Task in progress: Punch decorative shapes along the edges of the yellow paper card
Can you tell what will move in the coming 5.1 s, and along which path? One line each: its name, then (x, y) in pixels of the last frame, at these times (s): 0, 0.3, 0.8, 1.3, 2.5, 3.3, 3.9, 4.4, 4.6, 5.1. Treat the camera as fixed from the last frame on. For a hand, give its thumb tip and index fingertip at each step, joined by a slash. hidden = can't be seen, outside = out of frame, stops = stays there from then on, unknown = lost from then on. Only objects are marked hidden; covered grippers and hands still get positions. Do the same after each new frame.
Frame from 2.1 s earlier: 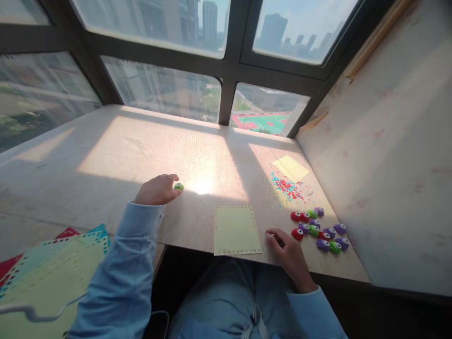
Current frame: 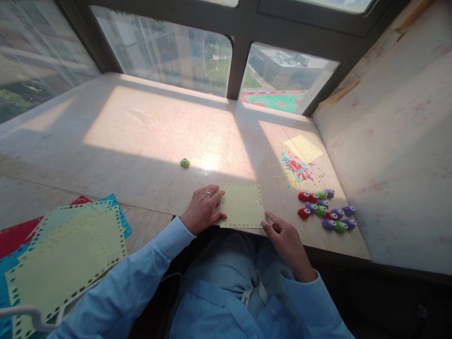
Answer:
yellow paper card: (242, 205) (240, 203) (239, 203) (238, 207) (238, 207) (233, 202) (233, 199) (239, 200) (242, 202) (241, 195)
left hand: (225, 216)/(225, 195) (225, 215)/(225, 196) (225, 214)/(225, 197) (225, 214)/(223, 195) (224, 212)/(224, 190) (225, 212)/(225, 196) (224, 212)/(225, 194) (226, 213)/(222, 183) (224, 208)/(220, 183) (211, 199)/(218, 195)
right hand: (264, 221)/(266, 213) (256, 220)/(261, 211) (259, 209)/(254, 206) (227, 192)/(226, 190) (294, 184)/(295, 182) (262, 206)/(257, 204) (251, 197)/(245, 197) (256, 195)/(257, 189) (254, 197)/(254, 200) (254, 194)/(252, 194)

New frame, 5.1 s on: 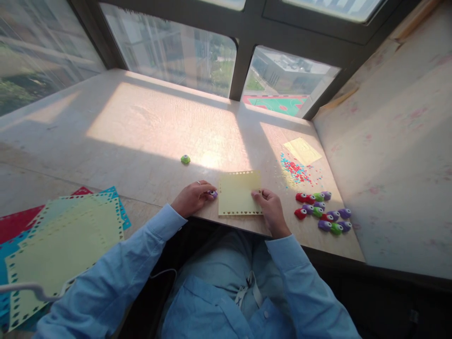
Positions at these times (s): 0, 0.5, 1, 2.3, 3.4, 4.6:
left hand: (210, 195)/(217, 193) (211, 193)/(218, 190) (217, 198)/(219, 191) (218, 196)/(221, 191) (218, 194)/(220, 189) (226, 185)/(216, 190)
right hand: (252, 192)/(250, 193) (253, 192)/(250, 192) (251, 191)/(250, 188) (237, 206)/(238, 195) (237, 206)/(237, 194) (256, 197)/(253, 192)

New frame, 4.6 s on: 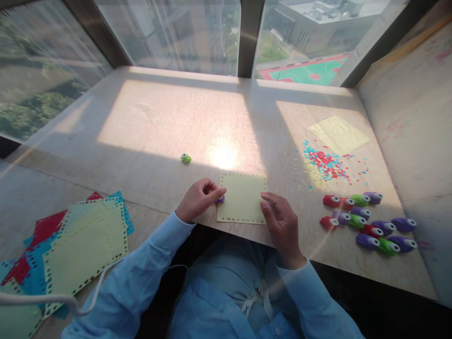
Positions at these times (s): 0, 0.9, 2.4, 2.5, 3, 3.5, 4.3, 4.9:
purple craft punch: (220, 199) (222, 199) (218, 197) (217, 195) (201, 187) (265, 222) (281, 199) (280, 198)
left hand: (227, 189)/(217, 194) (229, 194)/(216, 192) (226, 191)/(217, 188) (225, 200)/(216, 186) (201, 189)/(198, 184) (267, 229)/(266, 217) (265, 215)/(261, 201) (266, 215)/(261, 201)
right hand: (264, 204)/(261, 197) (268, 205)/(262, 201) (265, 210)/(257, 206) (265, 211)/(257, 206) (268, 212)/(259, 207) (275, 231)/(262, 216) (283, 199)/(275, 192) (283, 199)/(277, 190)

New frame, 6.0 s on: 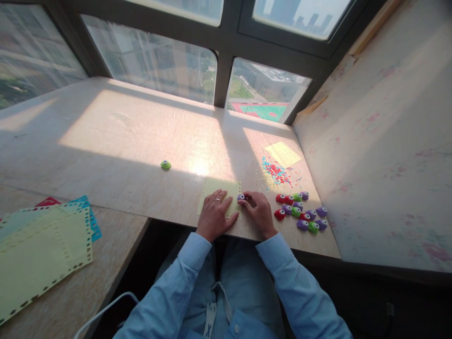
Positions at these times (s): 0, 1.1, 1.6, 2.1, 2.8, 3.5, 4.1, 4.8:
purple craft punch: (242, 198) (239, 196) (239, 196) (239, 196) (238, 196) (237, 197) (238, 197) (261, 200)
right hand: (241, 199)/(241, 195) (241, 199)/(240, 194) (241, 199)/(241, 195) (241, 198)/(244, 193) (236, 190)/(242, 191) (236, 193)/(240, 192) (241, 191)/(241, 196) (267, 196)/(264, 192)

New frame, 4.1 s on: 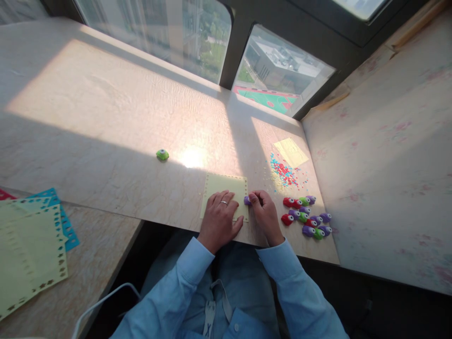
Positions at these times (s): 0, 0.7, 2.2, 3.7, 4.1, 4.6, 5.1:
purple craft punch: (248, 200) (271, 205) (286, 204) stops
green craft punch: (162, 154) (162, 154) (162, 154) (200, 205) stops
left hand: (242, 216)/(239, 209) (241, 215)/(239, 209) (224, 189)/(225, 183) (206, 209)/(201, 204) stops
right hand: (252, 194)/(250, 198) (282, 202)/(278, 196) (260, 221)/(257, 219) (250, 224)/(255, 207) (260, 205)/(254, 203) (261, 208)/(258, 203) (248, 196)/(243, 195)

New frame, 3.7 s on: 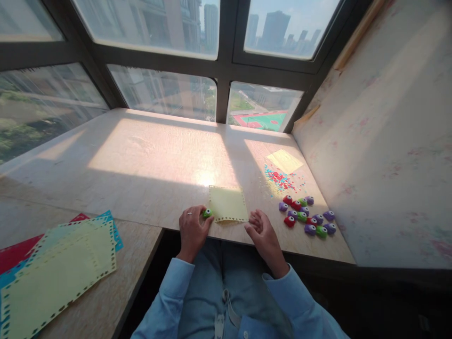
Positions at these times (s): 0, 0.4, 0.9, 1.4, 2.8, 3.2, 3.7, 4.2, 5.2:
left hand: (210, 216)/(206, 212) (210, 217)/(206, 212) (210, 217)/(206, 212) (210, 217)/(206, 211) (211, 211)/(208, 206) (211, 210)/(210, 205) (212, 214)/(211, 209) (213, 213)/(211, 208) (219, 200)/(203, 212)
right hand: (246, 224)/(252, 210) (251, 206)/(249, 206) (252, 207)/(251, 206) (242, 201)/(240, 201) (247, 202)/(248, 197) (239, 217)/(237, 209) (239, 216)/(238, 208) (239, 216)/(236, 208) (248, 207)/(245, 202)

